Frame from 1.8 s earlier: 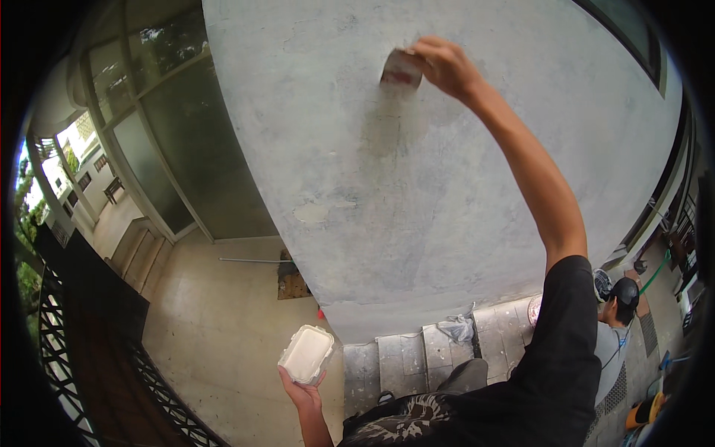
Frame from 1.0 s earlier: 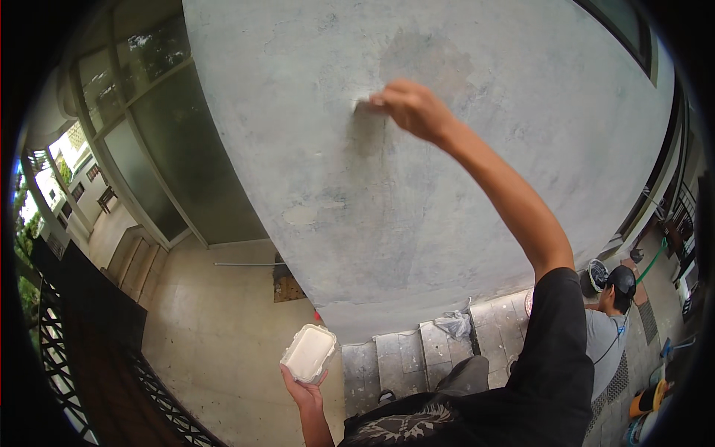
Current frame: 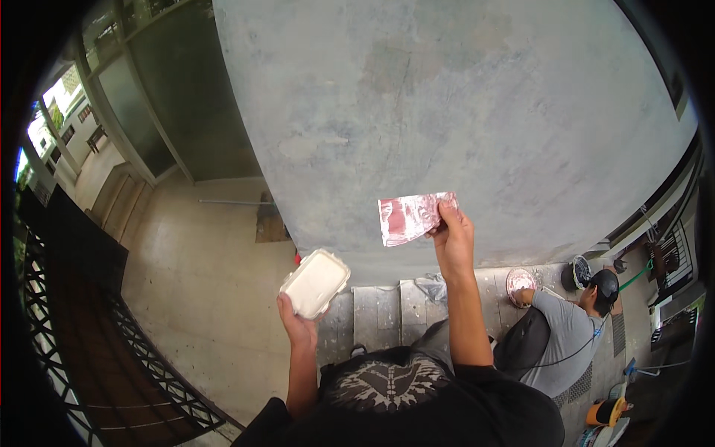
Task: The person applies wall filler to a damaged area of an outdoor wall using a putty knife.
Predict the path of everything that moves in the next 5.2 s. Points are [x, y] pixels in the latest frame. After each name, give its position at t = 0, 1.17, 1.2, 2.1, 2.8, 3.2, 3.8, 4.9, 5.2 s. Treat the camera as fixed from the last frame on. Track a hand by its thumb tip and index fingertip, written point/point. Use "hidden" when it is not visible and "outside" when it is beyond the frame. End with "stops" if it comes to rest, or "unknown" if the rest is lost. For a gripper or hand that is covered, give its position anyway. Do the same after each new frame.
red metal putty knife: [413, 216] [435, 282] [431, 281] [393, 297] [415, 294] [412, 292] [421, 274] [446, 257] [440, 261]
white plastic tub of wall filler: [315, 284] [384, 290] [381, 291] [375, 296] [380, 288] [389, 283] [400, 273] [415, 259] [411, 263]
left hand: [281, 294]/[292, 282] [362, 298]/[352, 285] [361, 297]/[352, 284] [362, 299]/[352, 287] [353, 290]/[353, 283] [355, 280]/[362, 276] [367, 272]/[370, 262] [386, 251]/[391, 246] [380, 256]/[389, 253]
right hand: [445, 201]/[437, 209] [453, 288]/[455, 286] [449, 287]/[451, 286] [408, 293]/[414, 296] [433, 298]/[432, 306] [419, 312]/[420, 308] [439, 286]/[438, 284] [466, 261]/[461, 264] [457, 270]/[456, 273]

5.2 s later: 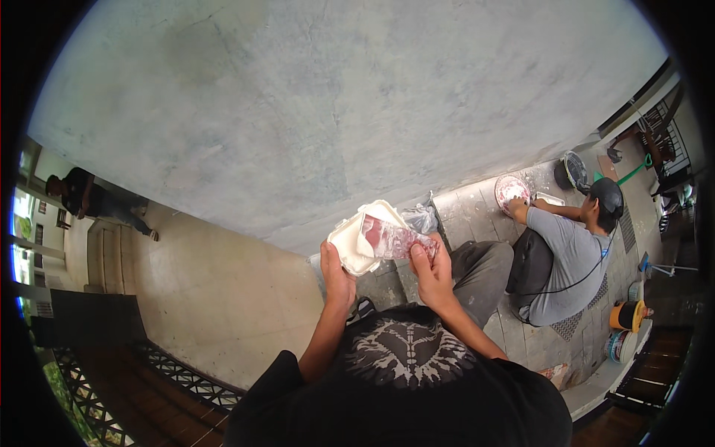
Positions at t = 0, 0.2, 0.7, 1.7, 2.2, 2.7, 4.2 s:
red metal putty knife: [392, 240] [392, 244] [388, 249] [400, 236] [395, 240] [400, 237] [408, 214]
white plastic tub of wall filler: [366, 237] [365, 242] [367, 241] [376, 231] [373, 238] [378, 230] [387, 214]
left hand: [327, 243]/[339, 232] [327, 247]/[339, 237] [324, 247]/[341, 233] [334, 237]/[352, 223] [331, 246]/[348, 232] [342, 236]/[354, 227] [354, 217]/[360, 212]
right hand: [416, 247]/[417, 249] [414, 251]/[413, 255] [406, 258]/[407, 256] [419, 238]/[419, 242] [415, 242]/[416, 244] [416, 248]/[416, 243] [430, 220]/[432, 224]

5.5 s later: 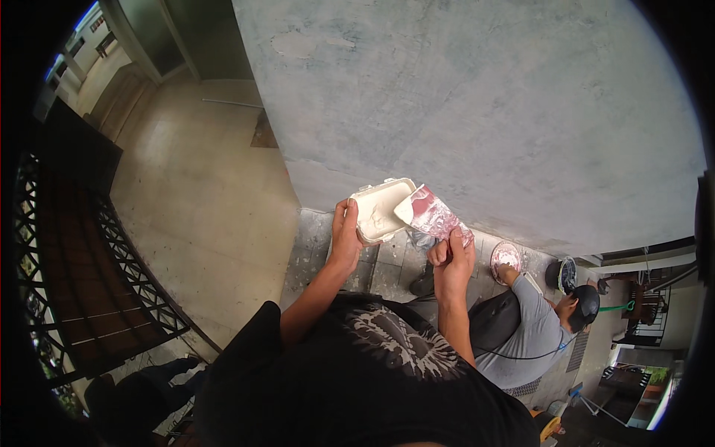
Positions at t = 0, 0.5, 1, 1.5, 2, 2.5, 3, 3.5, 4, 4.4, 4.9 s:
red metal putty knife: [433, 217] [418, 222] [403, 225] [411, 220] [419, 215] [398, 231] [403, 224] [433, 193] [628, 43] [619, 26] [562, 5]
white plastic tub of wall filler: [382, 210] [363, 210] [356, 210] [352, 210] [354, 212] [360, 215] [360, 214] [367, 218] [351, 216] [343, 216] [342, 215]
left hand: [350, 202]/[358, 200] [330, 210]/[335, 206] [325, 214]/[325, 205] [319, 216]/[320, 208] [320, 218]/[323, 209] [327, 217]/[328, 209] [325, 214]/[332, 209] [329, 210]/[344, 203] [312, 215]/[330, 206] [303, 217]/[324, 206] [302, 218]/[324, 206]
right hand: [457, 228]/[451, 237] [438, 233]/[431, 243] [425, 230]/[421, 237] unknown

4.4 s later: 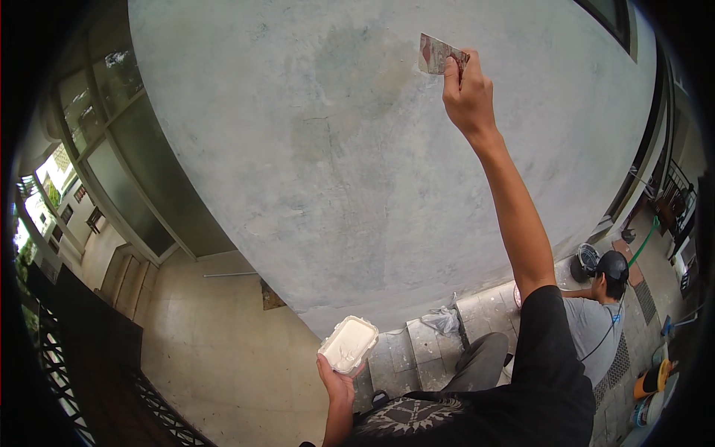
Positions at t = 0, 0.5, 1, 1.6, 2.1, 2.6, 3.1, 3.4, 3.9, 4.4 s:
red metal putty knife: [440, 57] [402, 82] [417, 118] [403, 144] [411, 107] [431, 87] [427, 93] [417, 119] [416, 121] [408, 100]
right hand: [451, 61]/[455, 60] [410, 111]/[400, 88] [428, 142]/[419, 118] [409, 169]/[402, 148] [416, 134]/[410, 111] [432, 119]/[428, 99] [428, 121]/[427, 116] [420, 149]/[416, 132] [422, 147]/[416, 129] [421, 124]/[415, 117]

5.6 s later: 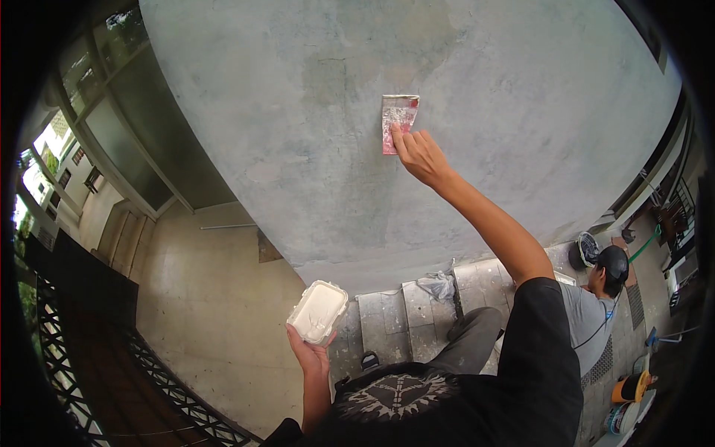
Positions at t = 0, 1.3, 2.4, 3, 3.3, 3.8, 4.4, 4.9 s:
red metal putty knife: [398, 121] [409, 78] [382, 144] [410, 63] [392, 140] [396, 134] [388, 138] [385, 154]
right hand: [406, 145]/[395, 125] [428, 79]/[433, 87] [398, 151]/[388, 141] [419, 87]/[412, 70] [401, 161]/[392, 145] [405, 148]/[397, 135] [400, 151]/[389, 137] [395, 168]/[384, 156]

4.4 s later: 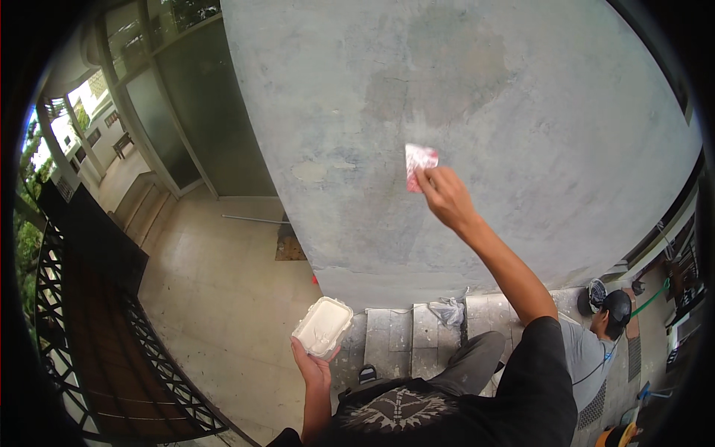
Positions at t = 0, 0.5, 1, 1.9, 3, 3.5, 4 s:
red metal putty knife: [420, 165] [415, 179] [415, 146] [404, 135] [461, 35] [404, 132] [495, 45]
right hand: [429, 180]/[421, 166] [422, 195]/[414, 181] [425, 163]/[419, 154] [421, 135]/[411, 126] [475, 33]/[476, 39] [416, 139]/[408, 132] [513, 46]/[503, 49]

